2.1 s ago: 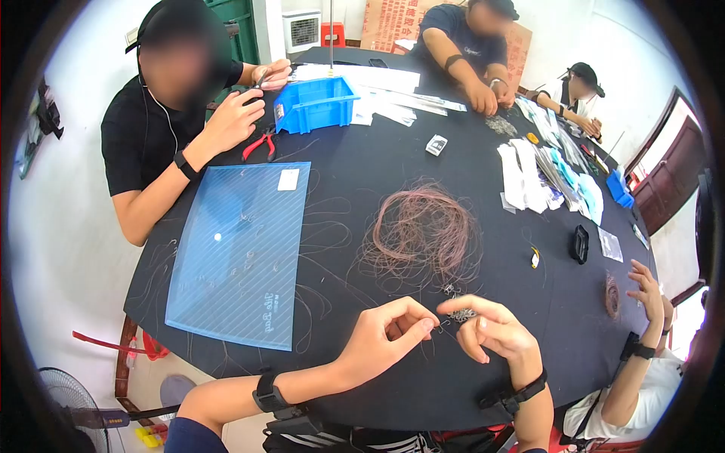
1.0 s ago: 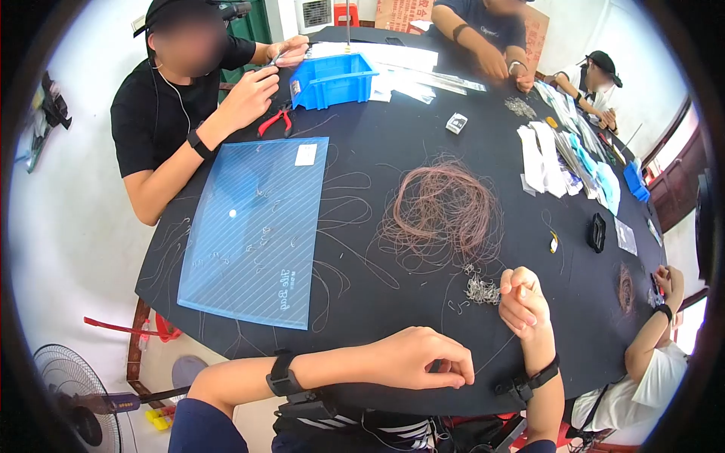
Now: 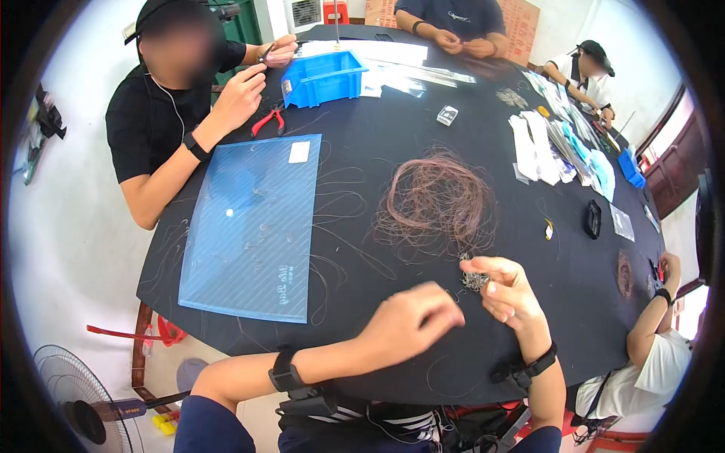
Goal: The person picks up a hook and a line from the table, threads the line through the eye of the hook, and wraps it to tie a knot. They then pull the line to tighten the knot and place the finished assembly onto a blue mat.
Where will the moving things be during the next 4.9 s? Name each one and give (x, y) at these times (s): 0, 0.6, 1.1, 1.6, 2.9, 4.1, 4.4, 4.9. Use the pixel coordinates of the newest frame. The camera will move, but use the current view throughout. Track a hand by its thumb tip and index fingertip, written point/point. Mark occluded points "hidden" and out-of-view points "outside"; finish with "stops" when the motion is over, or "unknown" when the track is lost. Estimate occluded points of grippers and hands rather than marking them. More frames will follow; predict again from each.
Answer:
small metal fishing hook: (462, 323) (453, 288) (450, 284) (451, 290) (457, 310) stops
thin brown strand of fishing line: (453, 357) (446, 356) (443, 357) (445, 357) (452, 358) (452, 357) (451, 357) (474, 333)
left hand: (453, 318)/(451, 318) (448, 283)/(451, 285) (444, 279)/(447, 281) (447, 283)/(448, 286) (454, 313)/(450, 317) (451, 313)/(448, 315) (451, 312)/(449, 313) (453, 307)/(454, 309)
right hand: (489, 287)/(472, 259) (464, 325)/(442, 305) (461, 335)/(438, 321) (465, 336)/(440, 323) (462, 307)/(460, 304) (463, 304)/(461, 304) (464, 301)/(462, 301) (484, 155)/(479, 115)

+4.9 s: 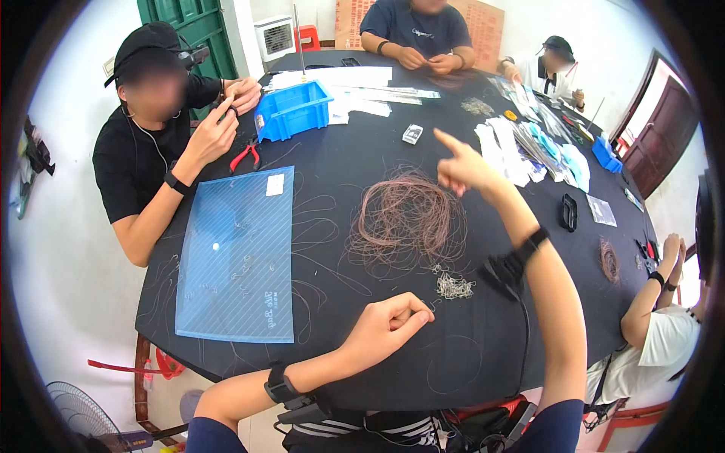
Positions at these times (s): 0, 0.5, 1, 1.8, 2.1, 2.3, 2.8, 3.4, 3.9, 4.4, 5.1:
small metal fishing hook: (432, 314) (432, 316) (430, 311) (420, 300) (417, 295) (417, 296) (418, 300) (426, 308) (425, 308) (424, 305) (424, 301)
thin brown strand of fishing line: (451, 337) (451, 338) (449, 342) (429, 340) (428, 360) (428, 359) (433, 359) (471, 275) (452, 337) (444, 335) (428, 360)
left hand: (426, 315)/(428, 317) (423, 318)/(425, 320) (423, 313)/(423, 316) (415, 300)/(416, 303) (413, 296)/(412, 301) (415, 300)/(412, 306) (416, 303)/(415, 307) (418, 308)/(421, 312) (423, 308)/(425, 312) (422, 303)/(424, 307) (419, 304)/(420, 302)
right hand: (444, 170)/(438, 132) (434, 162)/(431, 146) (424, 282)/(418, 294) (429, 283)/(415, 282) (421, 297)/(415, 287) (420, 299)/(419, 292) (424, 299)/(424, 298) (531, 197)/(547, 177) (517, 173)/(523, 153) (453, 283)/(434, 283) (419, 310)/(411, 301)

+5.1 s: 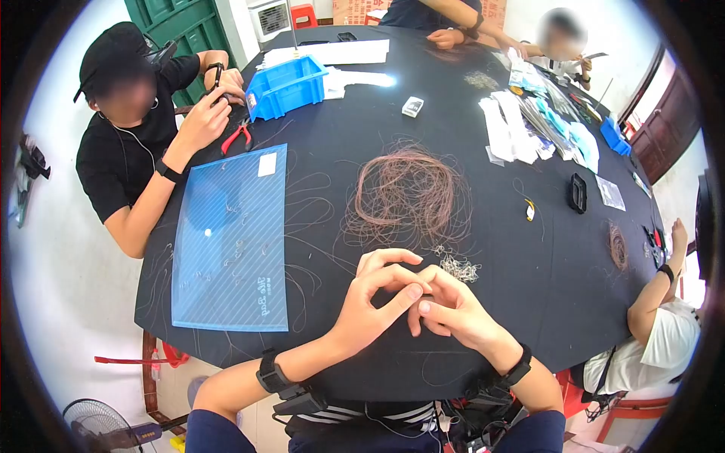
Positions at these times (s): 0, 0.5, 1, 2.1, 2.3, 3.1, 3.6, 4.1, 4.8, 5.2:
small metal fishing hook: (425, 289) (420, 287) (421, 287) (425, 285) (426, 291) (431, 291) (430, 290) (430, 289) (411, 272) (404, 264)
thin brown strand of fishing line: (428, 353) (428, 354) (418, 335) (428, 335) (427, 338) (427, 349) (426, 347) (425, 342) (402, 312) (426, 281)
left hand: (419, 292)/(420, 289) (412, 289)/(412, 286) (401, 302)/(417, 287) (418, 287)/(416, 287) (421, 294)/(418, 291) (427, 291)/(430, 292) (423, 289)/(429, 293) (422, 291)/(421, 289) (404, 274)/(403, 268) (398, 266)/(397, 262)
right hand: (420, 299)/(411, 288) (416, 349)/(413, 351) (416, 379)/(415, 379) (433, 291)/(433, 274) (431, 296)/(431, 285) (436, 292)/(438, 285) (435, 294)/(438, 287) (441, 295)/(442, 290) (406, 341)/(390, 318) (485, 277)/(453, 301)

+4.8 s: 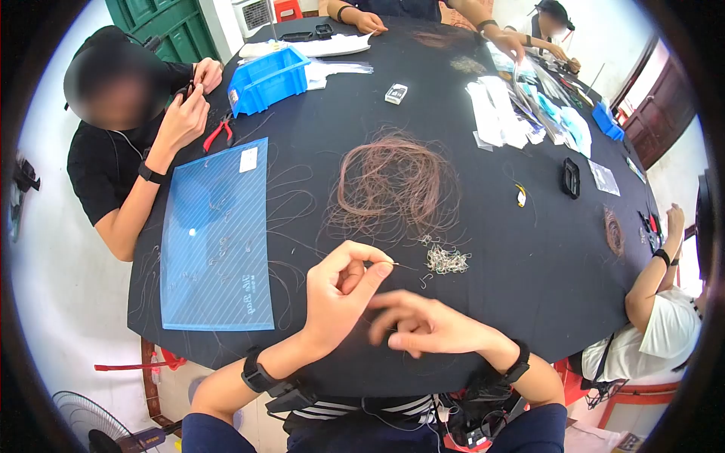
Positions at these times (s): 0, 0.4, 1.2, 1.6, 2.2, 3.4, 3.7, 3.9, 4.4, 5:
small metal fishing hook: (394, 264) (387, 256) (424, 313) (383, 406) (378, 408) (423, 308) (415, 293) (417, 295) (423, 303) (428, 319)
thin brown strand of fishing line: (387, 306) (410, 273) (464, 286) (442, 327) (440, 329) (435, 309) (429, 298) (428, 299) (425, 311) (417, 330)
left hand: (387, 266)/(386, 260) (381, 257)/(379, 254) (420, 312)/(415, 312) (382, 406)/(379, 403) (377, 409)/(373, 403) (413, 309)/(413, 301) (405, 295)/(404, 288) (405, 297)/(406, 292) (411, 306)/(411, 301) (413, 319)/(417, 316)
right hand: (393, 336)/(376, 312) (473, 268)/(439, 294) (527, 206)/(514, 183) (493, 222)/(481, 216) (492, 219)/(481, 224) (455, 254)/(454, 260) (447, 272)/(447, 278) (441, 279)/(443, 285) (434, 292)/(428, 284) (432, 315)/(408, 285)

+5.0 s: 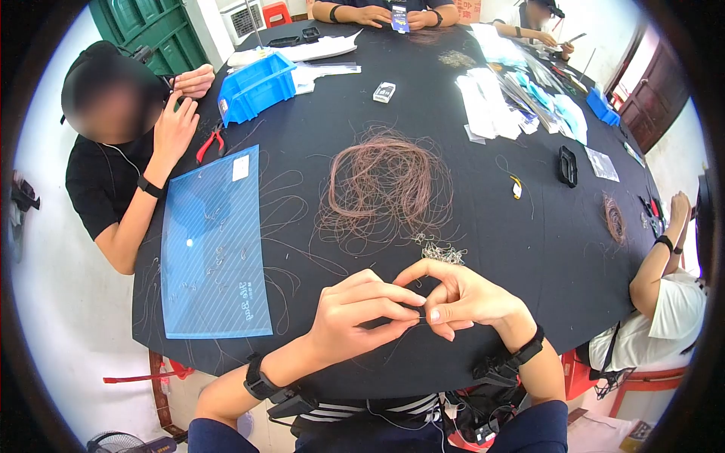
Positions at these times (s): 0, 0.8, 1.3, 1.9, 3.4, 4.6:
small metal fishing hook: (421, 318) (404, 296) (403, 294) (413, 307) (419, 322) (423, 336)
thin brown strand of fishing line: (410, 331) (409, 312) (416, 299) (420, 295) (416, 315) (418, 322)
left hand: (406, 319)/(409, 316) (395, 302)/(390, 297) (395, 301)/(388, 298) (401, 310)/(394, 309) (407, 326)/(403, 323) (413, 338)/(408, 336)
right hand: (424, 314)/(400, 285) (422, 301)/(418, 299) (429, 305)/(431, 301) (429, 285)/(432, 281) (417, 302)/(417, 298) (417, 310)/(418, 302)

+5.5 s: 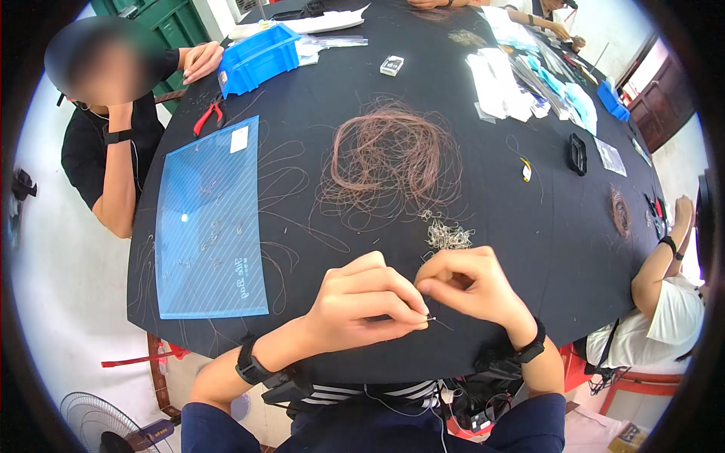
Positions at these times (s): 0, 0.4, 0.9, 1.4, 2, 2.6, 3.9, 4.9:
small metal fishing hook: (431, 319) (410, 272) (421, 301) (422, 296) (411, 275) (409, 273) (427, 300) (413, 278)
thin brown strand of fishing line: (424, 304) (412, 290) (421, 297) (424, 292) (410, 292) (406, 284) (425, 292) (412, 294)
left hand: (418, 318)/(409, 316) (398, 280)/(399, 276) (412, 304)/(404, 302) (411, 300)/(406, 300) (399, 278)/(396, 280) (399, 273)/(392, 276) (415, 302)/(410, 303) (402, 282)/(399, 281)
right hand: (422, 287)/(422, 283) (421, 309)/(420, 303) (415, 297)/(416, 291) (433, 290)/(430, 287) (420, 309)/(417, 303) (414, 297)/(415, 291) (433, 285)/(431, 283) (419, 311)/(415, 307)

